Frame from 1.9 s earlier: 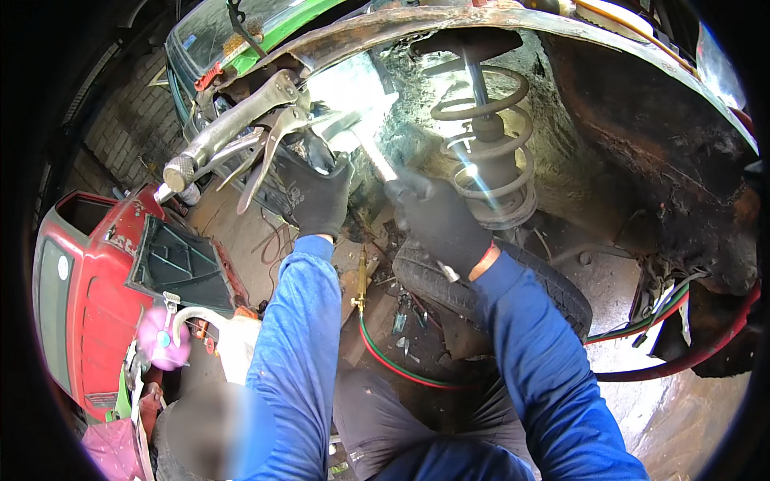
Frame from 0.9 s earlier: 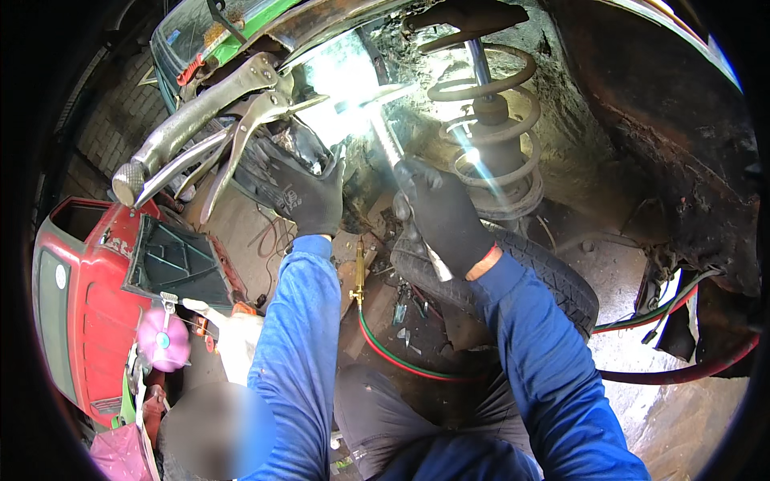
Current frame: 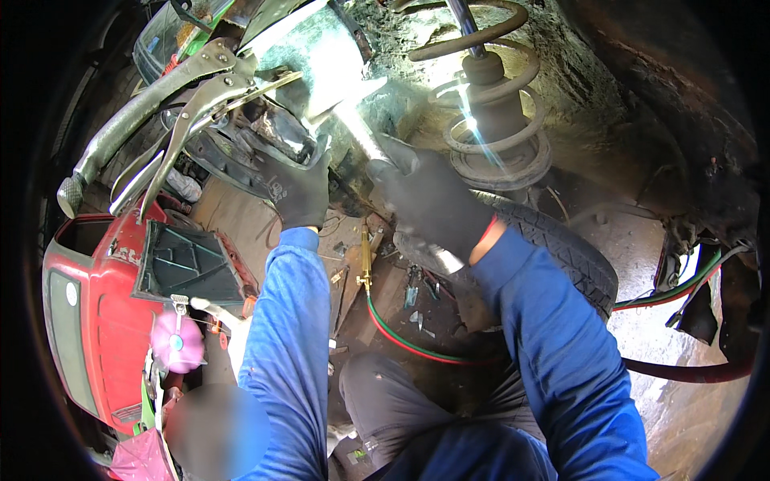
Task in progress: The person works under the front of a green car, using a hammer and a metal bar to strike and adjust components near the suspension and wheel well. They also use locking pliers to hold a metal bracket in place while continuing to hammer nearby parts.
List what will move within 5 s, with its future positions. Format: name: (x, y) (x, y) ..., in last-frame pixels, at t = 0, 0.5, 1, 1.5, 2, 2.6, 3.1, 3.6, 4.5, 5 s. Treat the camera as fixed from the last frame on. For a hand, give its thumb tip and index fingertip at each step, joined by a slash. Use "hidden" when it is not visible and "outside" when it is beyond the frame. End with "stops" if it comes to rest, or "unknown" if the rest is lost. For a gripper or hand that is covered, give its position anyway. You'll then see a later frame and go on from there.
steel hammer with shiny metal handle: (375, 152) (411, 186) (498, 257) (529, 264) (531, 263) (537, 252) (541, 253) (535, 262) (528, 269) (527, 277)
flat metal bar: (340, 298) (340, 298) (340, 298) (340, 298) (340, 298) (340, 298) (340, 298) (344, 295) (286, 287) (346, 216)
left hand: (326, 143)/(252, 128) (333, 147)/(255, 129) (324, 134)/(261, 115) (323, 128)/(249, 134) (329, 158)/(252, 143) (304, 281)/(305, 277) (345, 321)/(329, 319) (338, 317)/(332, 310) (324, 313)/(326, 299) (356, 233)/(370, 220)
right hand: (382, 157)/(383, 133) (415, 217)/(415, 182) (512, 307)/(519, 258) (557, 303)/(564, 251) (555, 300)/(562, 251) (545, 299)/(564, 251) (544, 308)/(563, 254) (543, 311)/(564, 260) (540, 307)/(555, 264) (533, 318)/(551, 265)

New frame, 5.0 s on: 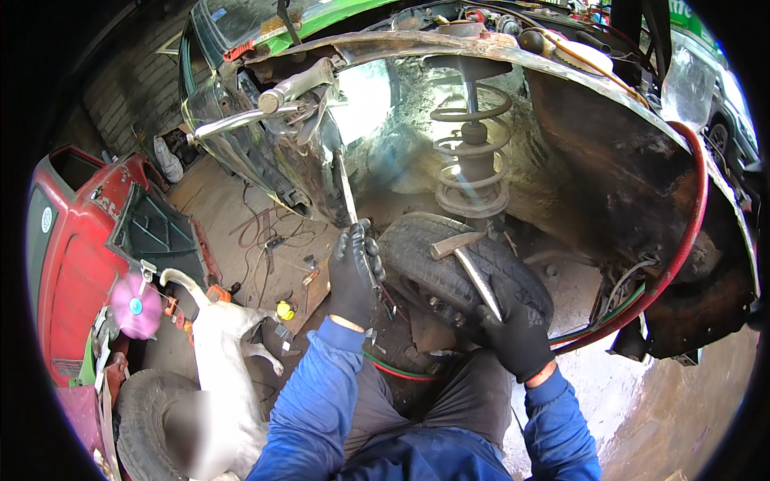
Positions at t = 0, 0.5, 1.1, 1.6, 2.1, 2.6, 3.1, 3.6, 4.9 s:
steel hammer with shiny metal handle: (479, 284) (482, 265) (471, 252) (413, 171) (420, 164) (406, 199) (419, 211) (455, 285) (487, 294)
flat metal bar: (354, 214) (366, 187) (365, 191) (368, 175) (364, 173) (352, 200) (359, 185) (370, 178) (375, 173)
left hand: (357, 229)/(367, 223) (374, 198)/(381, 193) (374, 190)/(384, 188) (368, 167)/(387, 164) (362, 164)/(380, 159) (354, 211)/(368, 198) (362, 202)/(374, 192) (365, 176)/(385, 162) (367, 165)/(387, 154)
right hand: (481, 315)/(498, 277) (486, 309)/(487, 295) (473, 289)/(474, 280) (418, 188)/(417, 166) (414, 183)/(417, 159) (404, 217)/(405, 200) (419, 244)/(429, 222) (418, 306)/(420, 290) (458, 320)/(434, 300)

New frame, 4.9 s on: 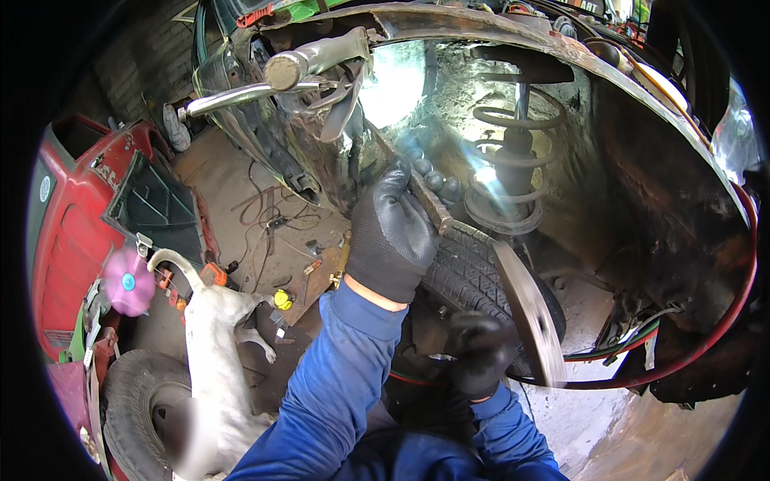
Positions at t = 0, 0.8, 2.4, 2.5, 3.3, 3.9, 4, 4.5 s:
steel hammer with shiny metal handle: (511, 322) (475, 284) (422, 166) (434, 166) (435, 168) (414, 159) (423, 160) (441, 166)
flat metal bar: (407, 176) (413, 173) (413, 179) (411, 180) (413, 184) (406, 176) (411, 179) (417, 196)
left hand: (395, 162)/(419, 151) (403, 162)/(422, 154) (411, 174)/(437, 175) (411, 176)/(436, 177) (416, 202)/(445, 204) (401, 177)/(428, 179) (400, 178)/(427, 181) (417, 212)/(444, 214)
right hand: (480, 351)/(452, 319) (440, 307)/(438, 293) (434, 203)/(419, 210) (434, 204)/(419, 210) (436, 196)/(419, 206) (431, 187)/(409, 198) (430, 186)/(408, 199) (440, 187)/(419, 203)

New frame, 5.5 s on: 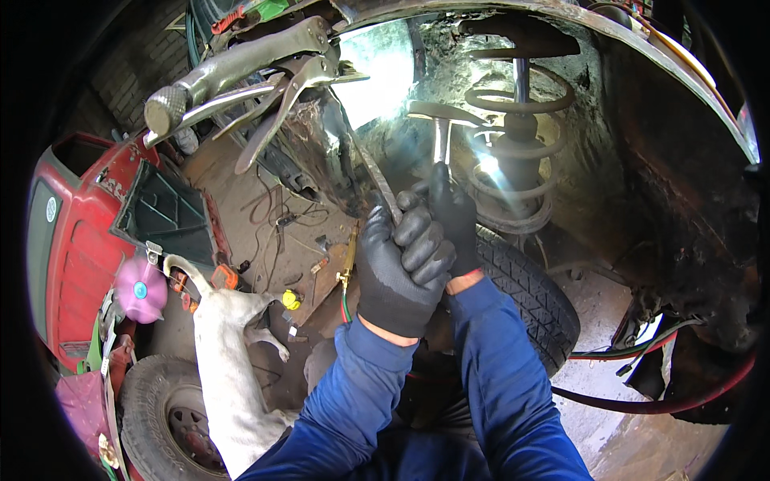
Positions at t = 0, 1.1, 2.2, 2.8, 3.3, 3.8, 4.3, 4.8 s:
steel hammer with shiny metal handle: (442, 154) (422, 167) (426, 167) (413, 168) (421, 159) (410, 166) (457, 283) (496, 288)
flat metal bar: (385, 192) (377, 201) (363, 290) (352, 301) (357, 300) (359, 297) (351, 293) (351, 297)
left hand: (380, 198)/(402, 196) (369, 205)/(392, 205) (349, 314)/(381, 332) (347, 313)/(371, 330) (351, 313)/(374, 330) (356, 309)/(377, 327) (350, 308)/(370, 325) (351, 314)/(368, 330)
right hand: (426, 178)/(407, 195) (407, 187)/(398, 210) (413, 179)/(412, 173) (414, 179)/(416, 163) (404, 178)/(406, 155) (398, 182)/(399, 169) (448, 313)/(461, 272) (511, 331)/(520, 285)

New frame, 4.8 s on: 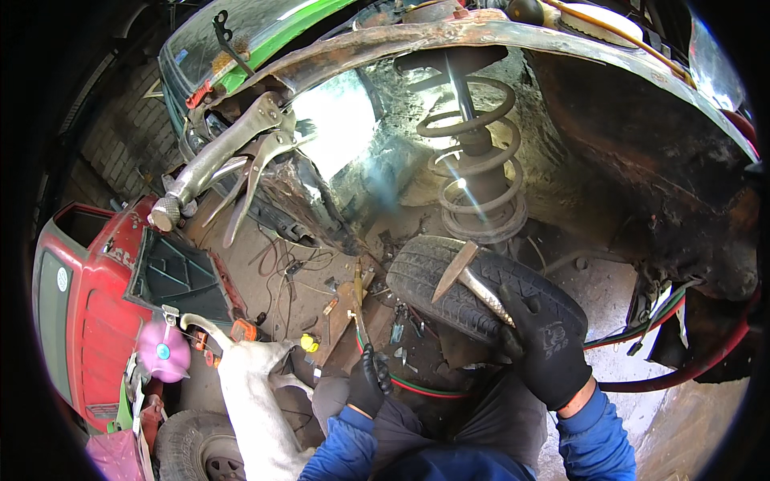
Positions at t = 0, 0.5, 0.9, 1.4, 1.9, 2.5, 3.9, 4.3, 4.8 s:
steel hammer with shiny metal handle: (487, 297) (495, 292) (490, 296) (493, 299) (490, 300) (486, 301) (480, 299) (476, 301) (471, 300)
flat metal bar: (362, 331) (366, 331) (369, 330) (370, 326) (370, 329) (360, 347) (383, 333) (379, 323) (385, 310)
left hand: (365, 347)/(384, 359) (369, 347)/(386, 360) (374, 348)/(391, 360) (375, 350)/(392, 359) (375, 351)/(392, 361) (355, 372)/(386, 377) (376, 360)/(394, 368) (374, 351)/(393, 356) (373, 345)/(393, 350)
right hand: (510, 335)/(509, 290) (513, 327)/(510, 287) (513, 327)/(506, 293) (513, 328)/(506, 292) (512, 328)/(509, 288) (516, 327)/(510, 287) (511, 314)/(519, 285) (514, 313)/(520, 285) (517, 312)/(523, 282)

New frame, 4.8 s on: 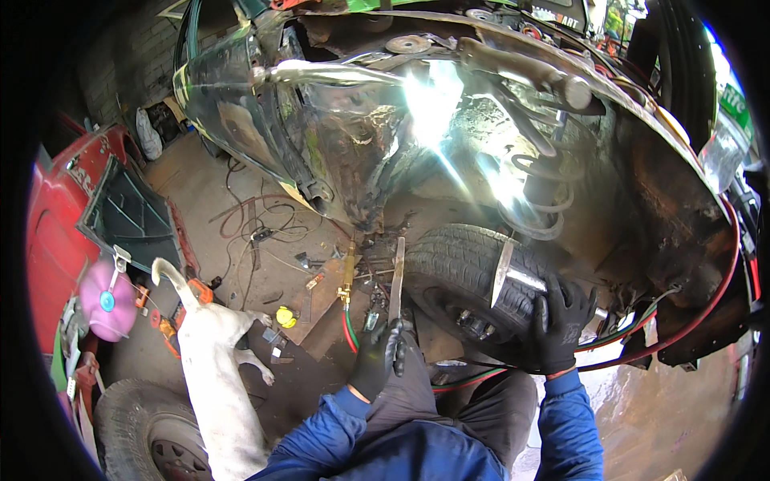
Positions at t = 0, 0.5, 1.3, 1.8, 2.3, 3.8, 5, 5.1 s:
steel hammer with shiny metal handle: (529, 281) (560, 301) (560, 301) (560, 301) (560, 301) (568, 283) (560, 276) (560, 277)
flat metal bar: (397, 291) (335, 304) (321, 301) (318, 298) (314, 290) (358, 296) stops
left hand: (393, 324)/(408, 331) (338, 308)/(346, 318) (326, 309)/(325, 311) (327, 309)/(311, 302) (337, 303)/(311, 296) (378, 145)/(342, 99) (399, 123)/(337, 83) (403, 122)/(339, 82)
right hand: (541, 302)/(552, 277) (493, 254)/(497, 224) (419, 132)/(439, 136) (421, 118)/(436, 120) (415, 118)/(427, 117) (525, 298)/(550, 276) stops

